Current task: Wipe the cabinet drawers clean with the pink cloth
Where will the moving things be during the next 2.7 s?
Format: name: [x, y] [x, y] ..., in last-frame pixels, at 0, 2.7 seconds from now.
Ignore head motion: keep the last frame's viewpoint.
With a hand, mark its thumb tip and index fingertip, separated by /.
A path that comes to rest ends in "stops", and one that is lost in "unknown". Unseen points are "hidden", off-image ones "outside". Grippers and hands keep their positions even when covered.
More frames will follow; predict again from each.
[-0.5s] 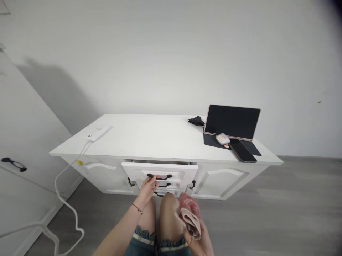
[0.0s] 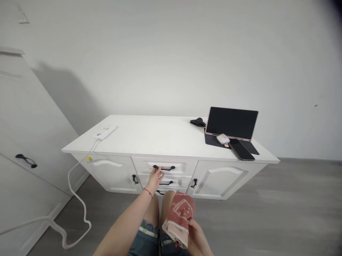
pink patterned cloth: [180, 218] [194, 202]
left hand: [161, 167]/[159, 170] [157, 191]/[155, 190]
right hand: [184, 222]/[179, 218] [196, 202]/[196, 202]

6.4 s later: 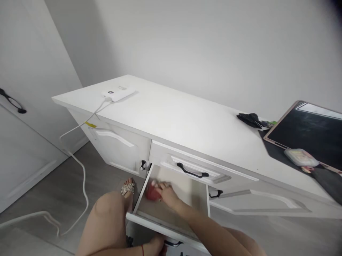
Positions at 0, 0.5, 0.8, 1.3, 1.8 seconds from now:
pink patterned cloth: [153, 191] [182, 192] [199, 209] [180, 193] [167, 186]
white drawer with black handle: hidden [175, 205] [178, 199] [184, 196] [185, 191]
right hand: [159, 194]/[156, 187] [189, 204]/[182, 189] [206, 216]/[194, 207] [183, 200]/[176, 193] [165, 192]/[161, 185]

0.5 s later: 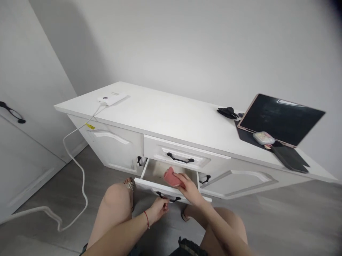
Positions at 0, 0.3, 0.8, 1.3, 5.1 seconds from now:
pink patterned cloth: [173, 178] [188, 190] [172, 180] [161, 175] outside
white drawer with black handle: [168, 190] [170, 185] [176, 181] [177, 178] [190, 204]
left hand: [170, 202]/[167, 200] [170, 193]/[167, 190] [168, 195]/[166, 185] [169, 190]/[169, 184] unknown
right hand: [180, 187]/[173, 175] [195, 196]/[184, 189] [175, 185]/[168, 180] [159, 181]/[155, 175] outside

